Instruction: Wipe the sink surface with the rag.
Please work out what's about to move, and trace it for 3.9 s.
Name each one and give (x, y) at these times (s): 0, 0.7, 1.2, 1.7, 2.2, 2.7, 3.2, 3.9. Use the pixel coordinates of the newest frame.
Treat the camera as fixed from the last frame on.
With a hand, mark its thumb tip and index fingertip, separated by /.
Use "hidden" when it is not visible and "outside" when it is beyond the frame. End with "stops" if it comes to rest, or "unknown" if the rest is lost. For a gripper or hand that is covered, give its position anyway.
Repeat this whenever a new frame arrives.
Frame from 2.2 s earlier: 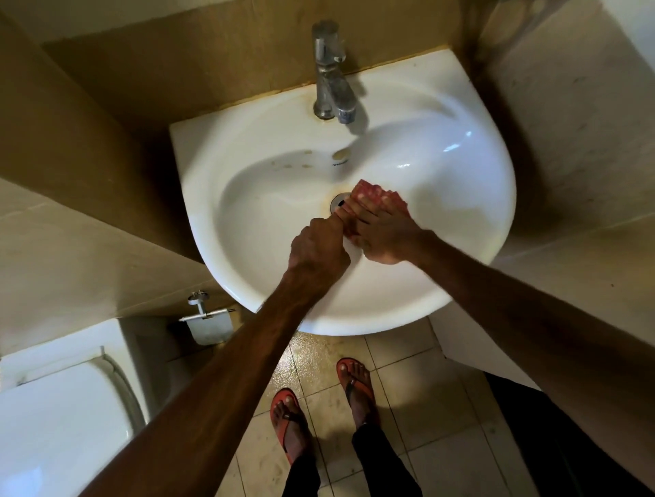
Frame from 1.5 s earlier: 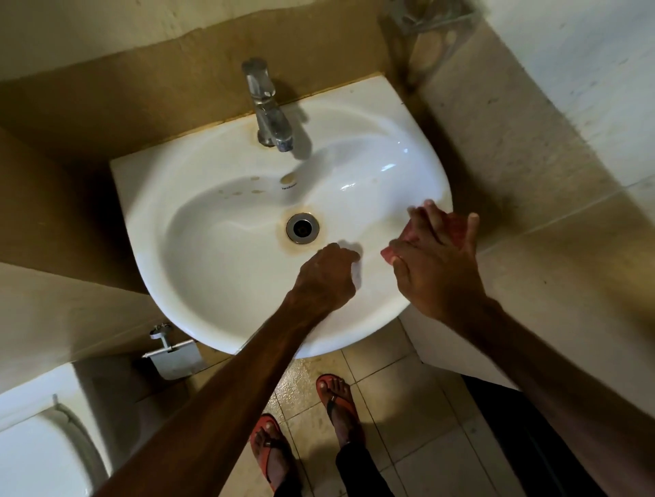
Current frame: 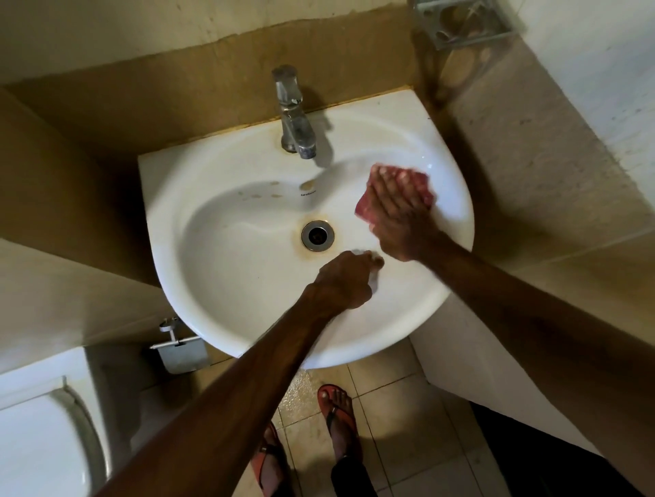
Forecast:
red checked rag: (395, 195) (395, 196) (339, 234) (418, 161) (313, 203) (352, 174) (406, 175) (400, 191)
left hand: (375, 269)/(371, 269) (312, 277)/(320, 263) (286, 268)/(291, 255) (289, 272)/(294, 258) (287, 255)/(286, 240) (276, 271)/(282, 263) (286, 273)/(288, 257) (320, 272)/(322, 258)
right hand: (378, 221)/(377, 180) (386, 224)/(385, 188) (355, 253)/(324, 237) (406, 198)/(426, 142) (287, 216)/(332, 190) (337, 196)/(374, 155) (397, 203)/(398, 161) (418, 221)/(388, 204)

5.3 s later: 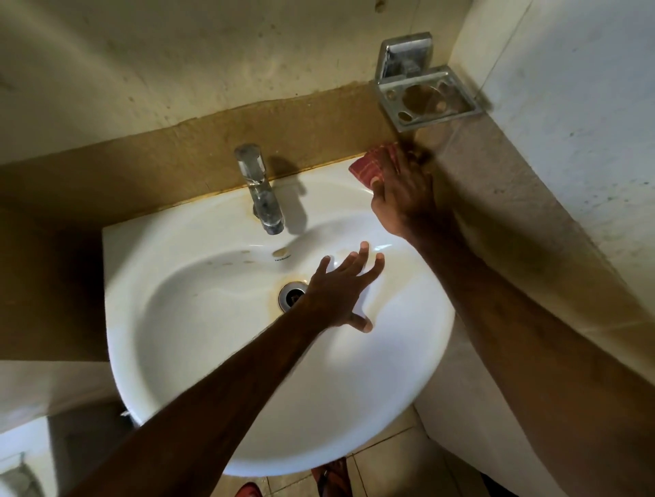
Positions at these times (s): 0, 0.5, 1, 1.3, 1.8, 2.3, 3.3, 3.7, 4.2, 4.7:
red checked rag: (379, 166) (370, 170) (366, 192) (333, 191) (315, 188) (313, 184) (245, 237) (277, 237) (312, 192) (383, 170)
left hand: (369, 329)/(382, 256) (369, 325)/(380, 254) (359, 302)/(369, 255) (285, 291)/(290, 268) (219, 270)/(226, 230) (218, 276)/(226, 224) (210, 252)/(223, 239) (228, 253)/(235, 225) (287, 287)/(270, 225) (308, 264)/(316, 212)
right hand: (381, 185)/(385, 158) (377, 182)/(375, 155) (371, 205)/(359, 178) (336, 214)/(322, 184) (295, 214)/(283, 181) (283, 205)/(281, 192) (231, 268)/(222, 238) (287, 252)/(266, 222) (299, 212)/(288, 190) (387, 183)/(398, 159)

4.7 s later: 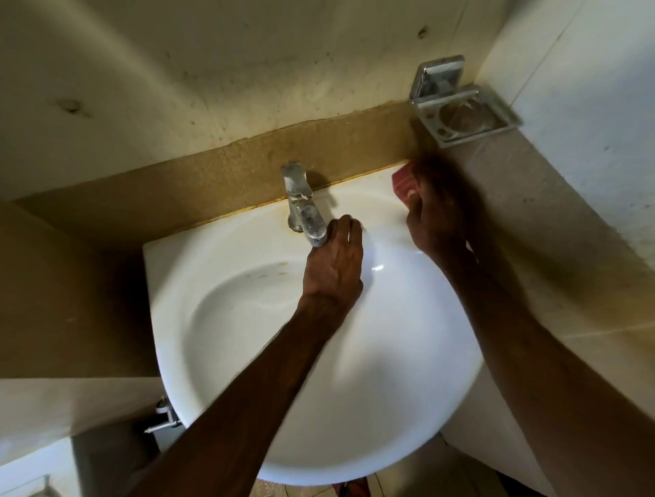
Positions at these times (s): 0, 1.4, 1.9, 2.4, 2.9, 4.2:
red checked rag: (412, 181) (415, 194) (409, 192) (357, 212) (250, 229) (303, 231)
left hand: (346, 272)/(352, 223) (348, 275)/(356, 216) (358, 283)/(357, 217) (281, 329)/(293, 293) (222, 310)/(219, 267) (258, 310)/(259, 262)
right hand: (417, 194)/(426, 171) (418, 205)/(422, 182) (411, 211)/(412, 184) (341, 235)/(327, 205) (256, 260)/(228, 231) (316, 268)/(301, 220)

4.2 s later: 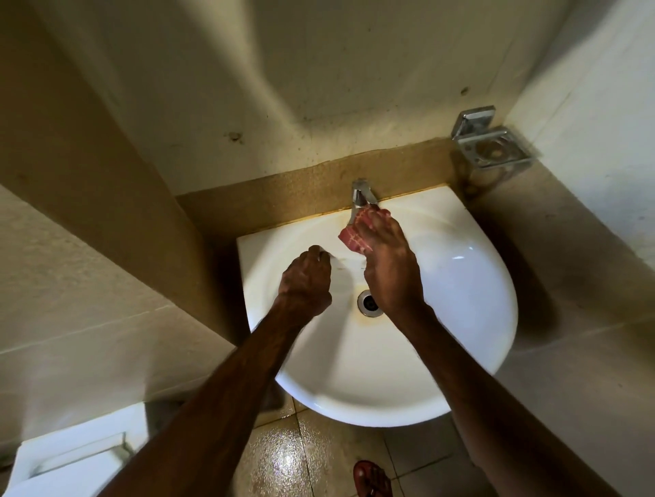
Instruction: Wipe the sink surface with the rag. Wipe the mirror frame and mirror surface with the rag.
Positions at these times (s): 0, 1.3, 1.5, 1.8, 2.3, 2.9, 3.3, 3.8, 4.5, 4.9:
red checked rag: (364, 230) hidden hidden hidden (272, 105) hidden hidden hidden hidden hidden

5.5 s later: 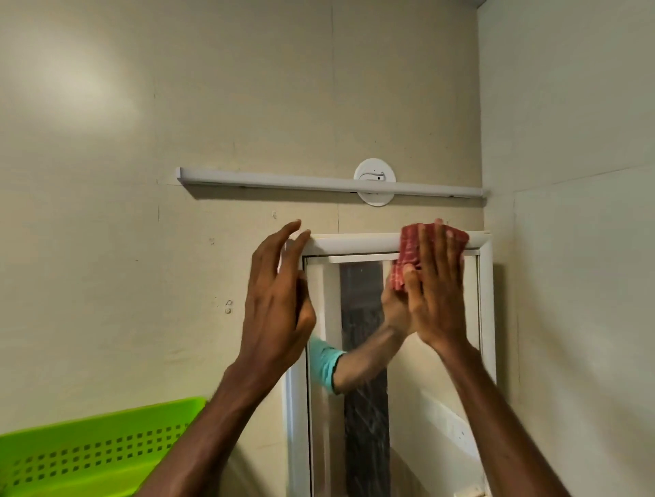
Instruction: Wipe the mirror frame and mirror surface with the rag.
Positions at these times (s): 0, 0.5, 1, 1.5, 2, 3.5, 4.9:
red checked rag: (428, 254) (421, 257) (477, 288) (477, 297) (382, 304) (311, 334) (321, 398)
left hand: (300, 281)/(303, 231) (350, 269)/(357, 233) (341, 268)/(353, 235) (343, 269)/(354, 233) (346, 266)/(359, 232) (280, 256)/(302, 231) (294, 273)/(303, 238)
right hand: (411, 266)/(429, 230) (403, 272)/(418, 234) (470, 297)/(486, 269) (467, 304)/(483, 276) (361, 320)/(379, 280) (287, 362)/(299, 314) (293, 431)/(308, 378)

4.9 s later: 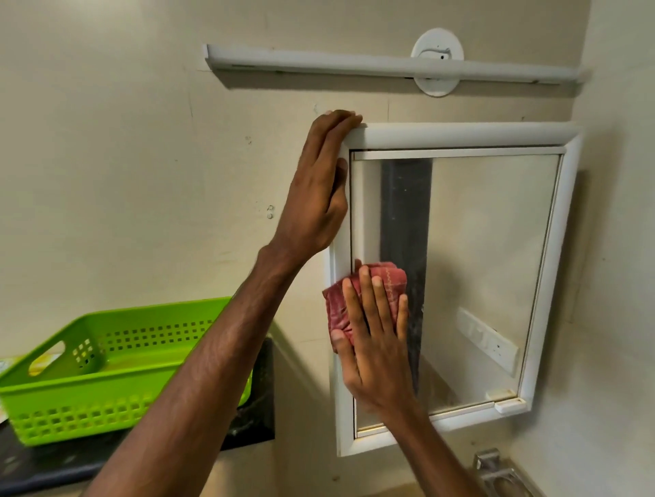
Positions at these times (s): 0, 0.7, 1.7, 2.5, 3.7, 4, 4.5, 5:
red checked rag: (365, 299) (377, 288) (516, 258) (533, 244) (534, 296) (527, 310) (510, 318) (508, 320)
left hand: (340, 169)/(350, 126) (348, 169)/(352, 126) (377, 210)/(364, 158) (381, 212)/(365, 162) (387, 232)/(398, 187) (385, 231)/(391, 184) (387, 231)/(394, 191) (388, 231)/(394, 193)
right hand: (338, 326)/(352, 280) (343, 315)/(363, 270) (498, 268)/(525, 231) (518, 251)/(545, 213) (524, 302)/(546, 272) (519, 316)/(540, 287) (494, 321)/(526, 292) (492, 324)/(521, 296)

